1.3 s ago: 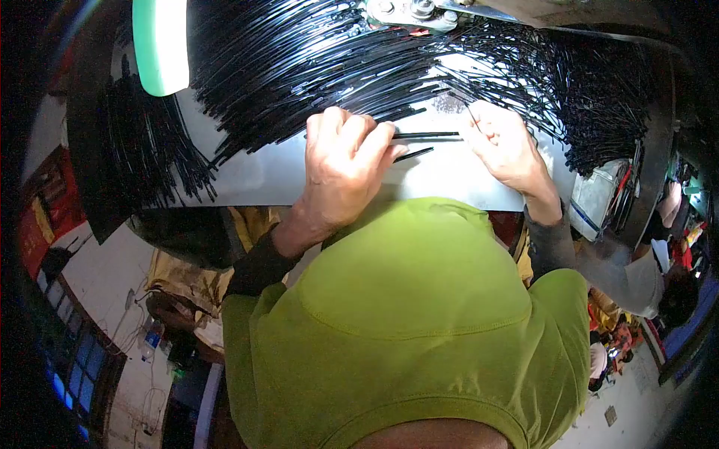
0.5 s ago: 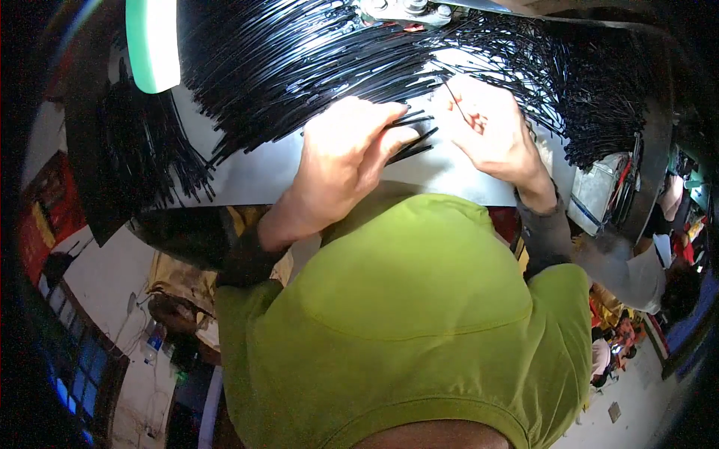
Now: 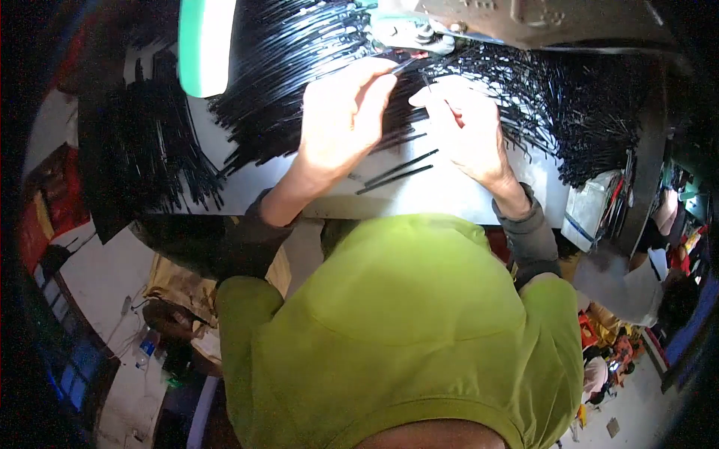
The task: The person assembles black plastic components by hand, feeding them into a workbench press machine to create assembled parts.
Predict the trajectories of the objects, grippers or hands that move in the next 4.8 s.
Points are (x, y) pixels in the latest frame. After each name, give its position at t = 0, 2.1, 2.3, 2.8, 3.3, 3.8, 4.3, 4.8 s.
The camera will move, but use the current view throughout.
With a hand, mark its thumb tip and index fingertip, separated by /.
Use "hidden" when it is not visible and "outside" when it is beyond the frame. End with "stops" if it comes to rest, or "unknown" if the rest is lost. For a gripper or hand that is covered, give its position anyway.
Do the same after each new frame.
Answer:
short black rib with wire link: (434, 95) (483, 127) (481, 162) (454, 104) (442, 85) (445, 83) (450, 78) (455, 74)
left hand: (389, 83)/(392, 68) (319, 26)/(318, 18) (311, 13)/(315, 1) (385, 70)/(401, 43) (383, 64)/(403, 39) (384, 64)/(400, 33) (393, 61)/(410, 30) (395, 63)/(413, 32)
right hand: (430, 104)/(420, 101) (476, 123)/(477, 120) (488, 160)/(490, 153) (437, 100)/(439, 95) (423, 80)/(422, 71) (425, 79)/(423, 70) (431, 72)/(429, 64) (433, 69)/(430, 68)

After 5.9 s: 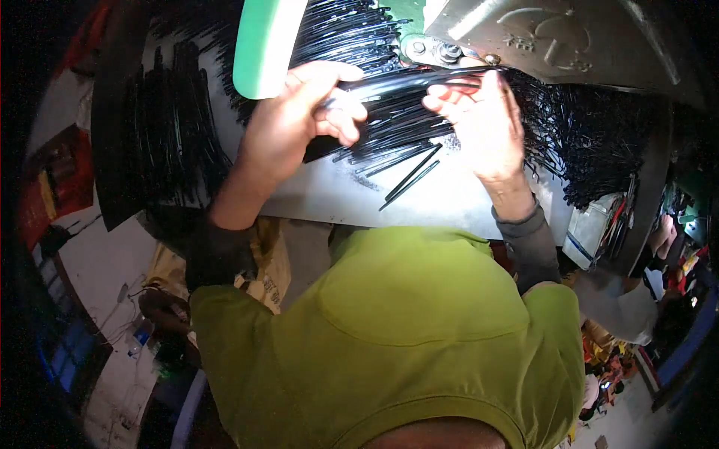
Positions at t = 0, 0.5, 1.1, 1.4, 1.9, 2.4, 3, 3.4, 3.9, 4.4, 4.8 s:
black hinged rib assembly: (388, 83) (418, 39) (446, 57) (447, 91) (422, 168) (392, 147) (419, 138) (380, 147) (378, 149) (383, 152) (388, 152)
left hand: (332, 80)/(353, 89) (376, 38)/(398, 39) (363, 29)/(386, 33) (374, 61)/(396, 70) (405, 96)/(415, 104) (401, 80)/(412, 85) (443, 93)/(446, 93) (379, 87)/(392, 88) (379, 89)/(392, 89) (387, 94)/(398, 92) (397, 91)/(408, 94)
right hand: (499, 80)/(471, 71) (530, 68)/(504, 61) (526, 76)/(499, 65) (576, 130)/(569, 120) (571, 109)/(574, 103) (457, 105)/(453, 92) (472, 114)/(475, 96) (464, 116)/(467, 110) (477, 128)/(483, 123) (481, 127)/(483, 118) (495, 111)/(494, 101)

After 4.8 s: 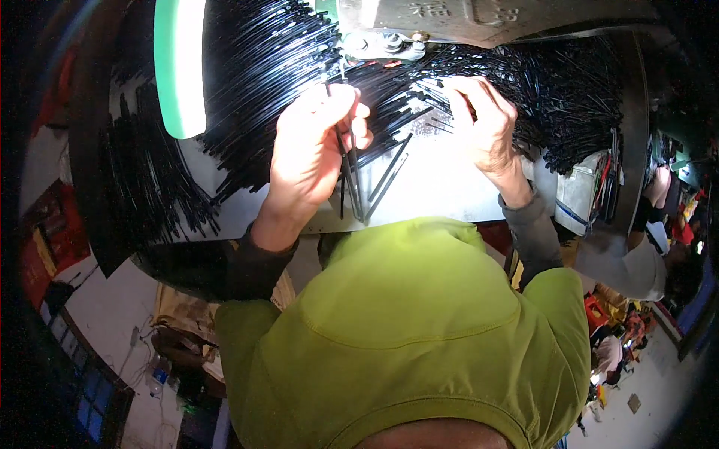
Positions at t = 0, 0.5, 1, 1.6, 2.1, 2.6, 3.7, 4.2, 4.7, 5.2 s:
black hinged rib assembly: (347, 155) (356, 129) (358, 134) (356, 132) (351, 129) (368, 129) (358, 131) (364, 124) (353, 134) (344, 135)
thin black wire rod: (472, 110) (455, 131) (455, 146) (454, 144) (450, 141) (404, 151) (379, 144) (387, 130) (370, 141) (360, 142)
left hand: (344, 94)/(356, 94) (384, 72)/(391, 76) (388, 72)/(384, 50) (394, 65)/(391, 47) (392, 61)/(389, 54) (401, 61)/(398, 52) (391, 45)/(393, 53) (392, 46)/(394, 50) (367, 53)/(369, 51) (363, 46)/(362, 47)
right hand: (452, 92)/(449, 83) (419, 74)/(407, 66) (415, 65)/(410, 60) (421, 59)/(405, 57) (419, 51)/(403, 59) (394, 98)/(386, 134) (431, 152)/(425, 146) (452, 117)/(444, 109) (462, 61)/(445, 52) unknown

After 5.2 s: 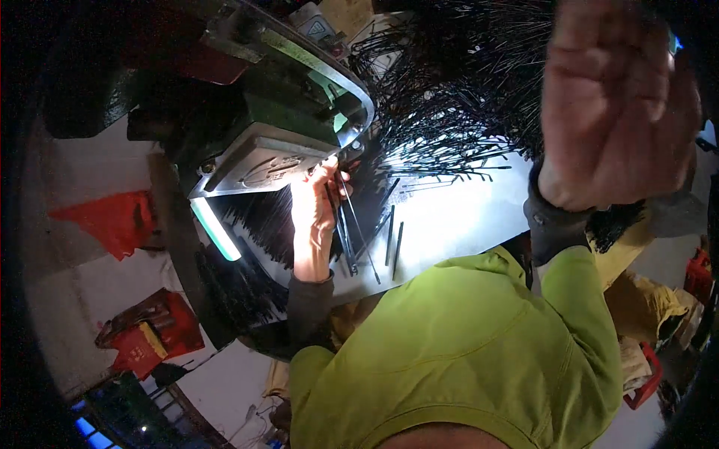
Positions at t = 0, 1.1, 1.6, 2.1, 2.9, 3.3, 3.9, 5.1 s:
black hinged rib assembly: (342, 228) (344, 224) (303, 253) (273, 275) stops
short black channel rod: (398, 250) (398, 250) (398, 250) (393, 248) (385, 243) (389, 243) (400, 241) hidden
short black rib with wire link: hidden hidden hidden hidden (432, 181) (450, 194) (447, 207) (375, 176)
left hand: (327, 165)/(330, 163) (336, 160)/(341, 163) (284, 247)/(275, 241) (378, 250)/(377, 236) (386, 251)/(384, 242) (396, 250)/(394, 242) (401, 242)/(398, 236) (349, 205)/(339, 170)
right hand: (522, 64)/outside (497, 69)/(464, 55) (437, 185)/(428, 178) (425, 183)/(424, 174) (426, 183)/(423, 175) (442, 193)/(442, 184) (443, 211)/(440, 203) (372, 178)/(371, 177)

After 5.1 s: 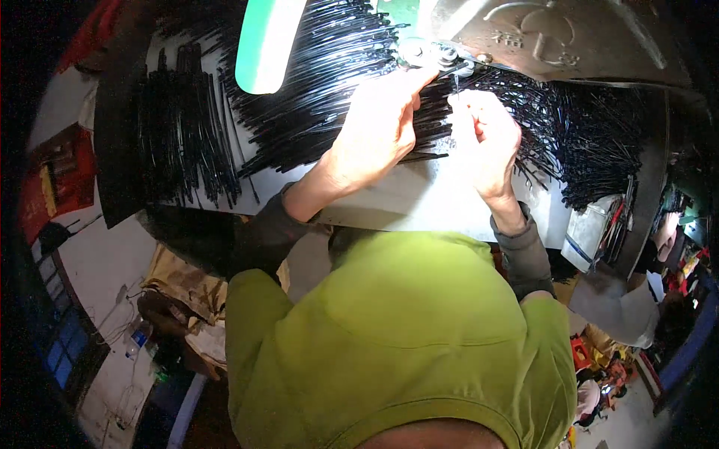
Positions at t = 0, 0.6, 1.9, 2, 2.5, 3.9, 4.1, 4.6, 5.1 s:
short black rib with wire link: (461, 107) (462, 90) (438, 97) (435, 98) (431, 149) (460, 118) (459, 113) (464, 101) (465, 97)
bundle of assembled black ribs: (185, 129) (185, 129) (185, 129) (172, 135) (161, 109) (164, 123) stops
left hand: (406, 112)/(438, 71) (407, 101)/(432, 55) (368, 106)/(371, 69) (239, 115)/(225, 101) (177, 141)/(176, 132) (409, 79)/(422, 59) (407, 80)/(420, 58) (406, 76)/(427, 56) (410, 75)/(428, 52)
right hand: (454, 106)/(454, 104) (459, 81)/(450, 78) (458, 73)/(438, 77) (439, 93)/(421, 100) (434, 127)/(420, 137) (441, 117)/(446, 107) (442, 109)/(444, 98) (445, 100)/(444, 93) (445, 95)/(447, 88)

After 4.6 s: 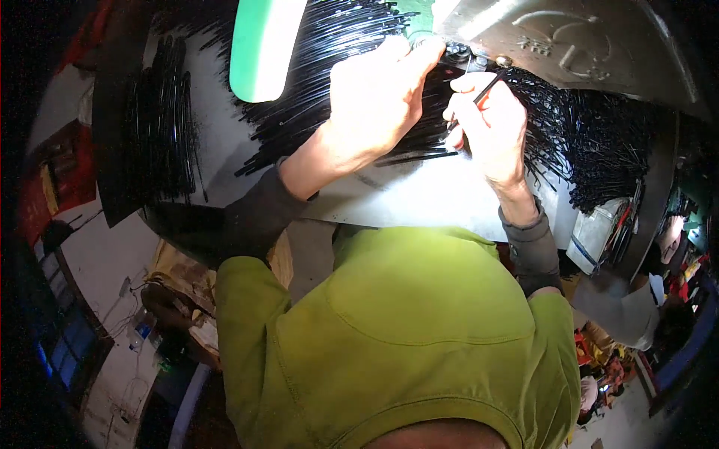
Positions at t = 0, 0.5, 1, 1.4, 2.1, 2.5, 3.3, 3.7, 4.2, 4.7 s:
short black rib with wire link: (477, 99) (478, 95) (477, 95) (476, 96) (446, 101) (438, 100) (435, 97) stops
left hand: (416, 70)/(439, 50) (421, 69)/(441, 46) (427, 68)/(443, 50) (424, 66)/(441, 44) (390, 112)/(393, 122) (375, 110)/(390, 112) (368, 109)/(389, 112) (368, 110)/(389, 112) (371, 106)/(387, 110) (362, 107)/(383, 114)

